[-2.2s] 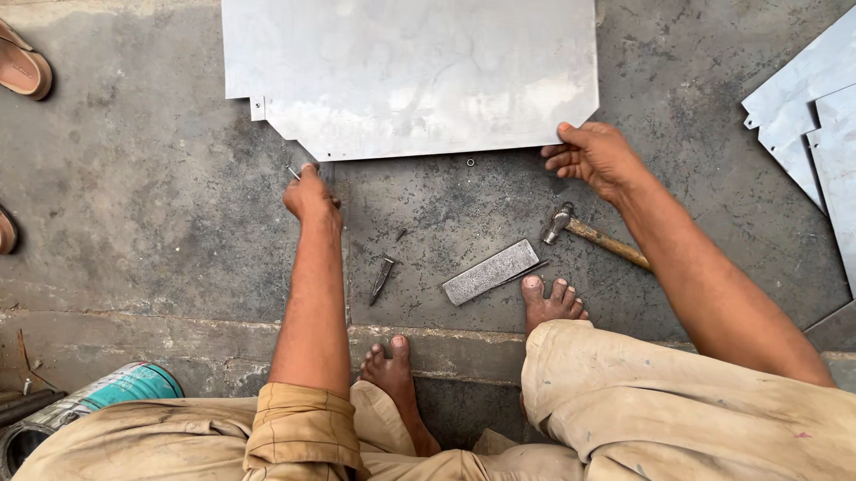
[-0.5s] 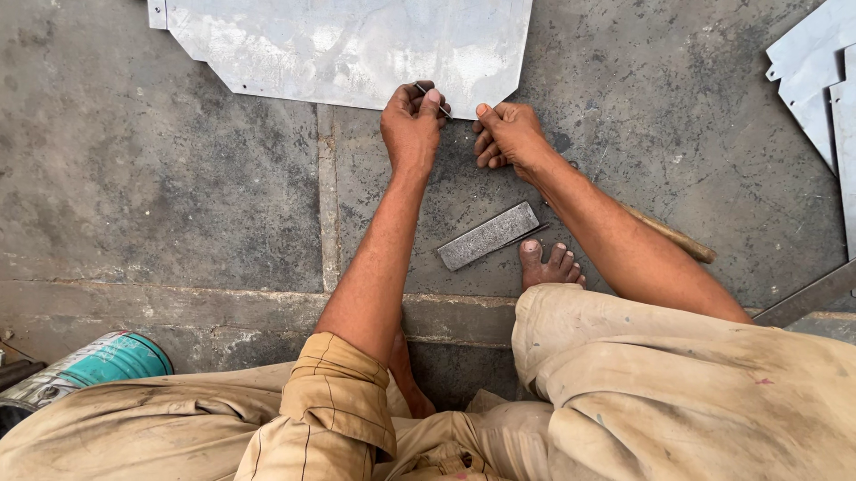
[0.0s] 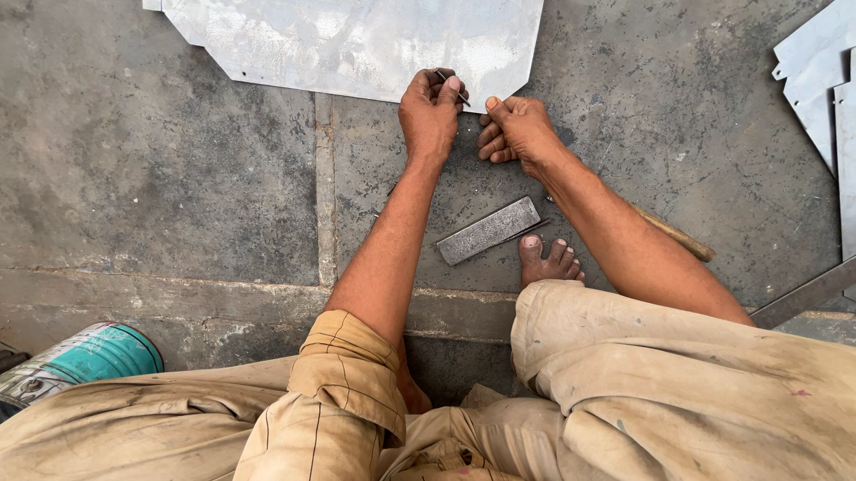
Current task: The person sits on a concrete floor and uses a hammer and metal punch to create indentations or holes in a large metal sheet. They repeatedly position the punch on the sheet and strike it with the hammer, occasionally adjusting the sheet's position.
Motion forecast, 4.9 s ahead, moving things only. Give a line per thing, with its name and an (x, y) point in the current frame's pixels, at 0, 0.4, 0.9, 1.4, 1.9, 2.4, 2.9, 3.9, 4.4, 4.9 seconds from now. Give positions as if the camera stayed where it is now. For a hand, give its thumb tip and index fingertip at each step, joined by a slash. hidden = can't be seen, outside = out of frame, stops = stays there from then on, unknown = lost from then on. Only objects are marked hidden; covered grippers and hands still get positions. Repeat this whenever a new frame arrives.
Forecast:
large notched metal sheet: (354, 44) (354, 45) (332, 39) stops
wooden-handled ball-peen hammer: (645, 218) (645, 218) (645, 218) (592, 211) (623, 133) (700, 221) (532, 144) (528, 137) (505, 137) (467, 190)
left hand: (454, 81)/(453, 79) (457, 82)/(454, 83) (459, 86)/(455, 88) (463, 91)/(454, 99) (463, 99)/(451, 107) (453, 103)/(451, 108) (457, 104)/(450, 109) (456, 103)/(448, 113) (457, 102)/(455, 104) (404, 79)/(425, 49)
right hand: (491, 97)/(485, 123) (490, 100)/(485, 125) (548, 147)/(559, 158) (605, 256)/(618, 262) (585, 219)/(600, 195) (589, 219)/(613, 202) (547, 208)/(571, 200) (549, 204)/(569, 199) (537, 202)/(561, 202) (515, 235)/(519, 202)

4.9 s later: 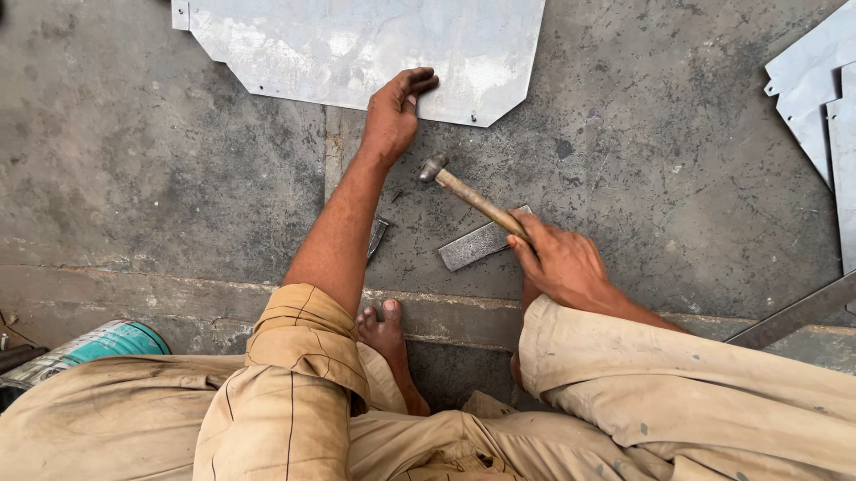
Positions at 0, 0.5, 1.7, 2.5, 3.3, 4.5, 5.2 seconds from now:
large notched metal sheet: (361, 53) (361, 53) (388, 55) (437, 89) stops
wooden-handled ball-peen hammer: (471, 196) (501, 147) (605, 178) (598, 178) (616, 191) (519, 193) (507, 181)
thin nail-like metal punch: hidden hidden hidden (470, 160) (448, 159) (458, 159) (467, 162)
rectangular steel block: (479, 242) (479, 242) (479, 242) (479, 242) (484, 211) (506, 159) (506, 159)
left hand: (412, 97)/(432, 71) (412, 103)/(434, 79) (439, 87)/(454, 112) (452, 150)/(457, 146) (430, 167)/(423, 166) (445, 155)/(439, 167) (450, 155)/(442, 166)
right hand: (516, 240)/(520, 209) (519, 211)/(527, 178) (612, 200)/(610, 224) (583, 215)/(619, 199) (502, 223)/(494, 197) (534, 227)/(547, 189) (526, 223)/(536, 186)

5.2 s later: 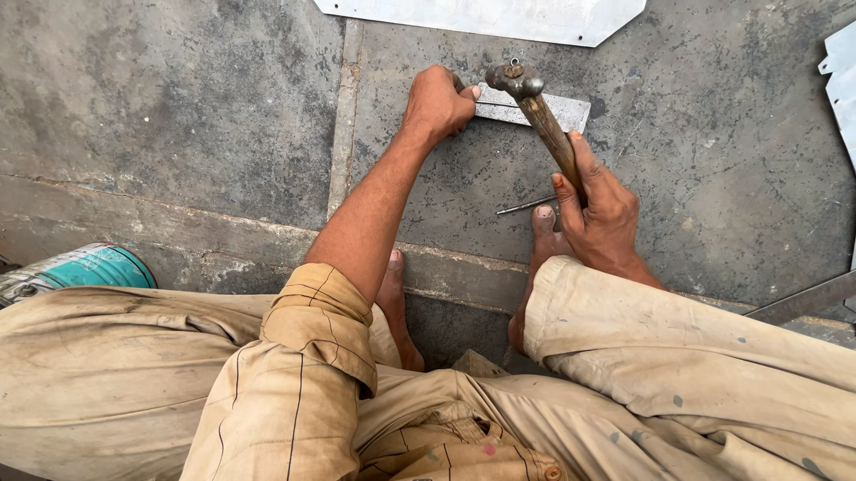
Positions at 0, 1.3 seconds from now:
large notched metal sheet: (481, 17) outside
wooden-handled ball-peen hammer: (543, 123) (632, 193)
left hand: (475, 93)/(463, 106) (513, 67)/(494, 72)
right hand: (553, 175)/(573, 132) (631, 2)/(617, 25)

